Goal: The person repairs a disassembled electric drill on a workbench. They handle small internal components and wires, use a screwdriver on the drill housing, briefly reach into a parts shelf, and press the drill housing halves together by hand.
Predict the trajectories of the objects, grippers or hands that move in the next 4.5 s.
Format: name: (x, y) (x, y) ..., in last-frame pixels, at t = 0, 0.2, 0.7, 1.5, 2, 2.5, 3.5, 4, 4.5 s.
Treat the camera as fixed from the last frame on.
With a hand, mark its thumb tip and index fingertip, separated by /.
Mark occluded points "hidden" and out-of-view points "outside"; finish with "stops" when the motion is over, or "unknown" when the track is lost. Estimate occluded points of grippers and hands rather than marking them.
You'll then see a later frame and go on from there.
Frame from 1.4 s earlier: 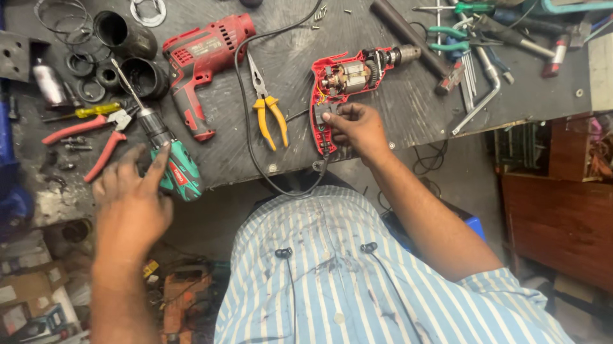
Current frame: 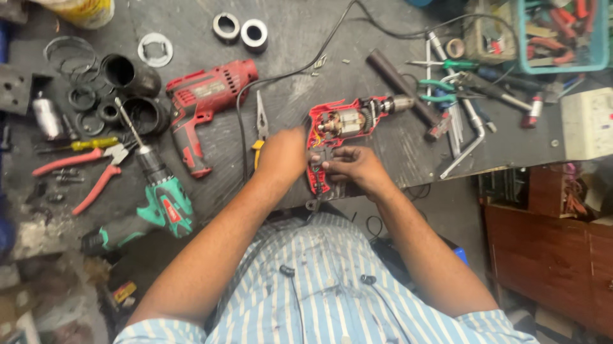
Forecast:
left hand: (323, 152)/(304, 136) (325, 155)/(304, 137) (315, 167)/(309, 147) (322, 149)/(306, 144) (322, 154)/(304, 143) (321, 153)/(305, 142) (319, 176)/(313, 162) (315, 172)/(309, 153) (315, 160)/(309, 157)

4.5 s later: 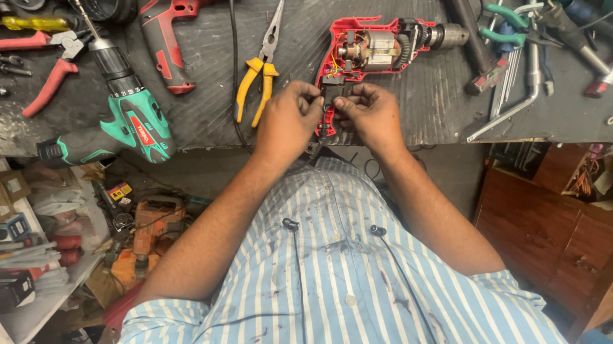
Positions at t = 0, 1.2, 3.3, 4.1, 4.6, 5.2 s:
red drill housing half: (168, 33) (168, 33) outside (356, 61) (357, 72) (366, 85)
opened red drill body with motor: (374, 51) (374, 49) (374, 57) (385, 46) (372, 57) (378, 69)
left hand: (325, 94)/(319, 89) (331, 83)/(315, 86) (220, 14)/outside (344, 90)/(387, 29) (349, 98)/(377, 40) (367, 103)/(388, 37)
right hand: (324, 84)/(333, 81) (320, 84)/(333, 89) (446, 66)/(517, 14) (440, 92)/(472, 62) (411, 88)/(422, 35) (418, 89)/(420, 45)

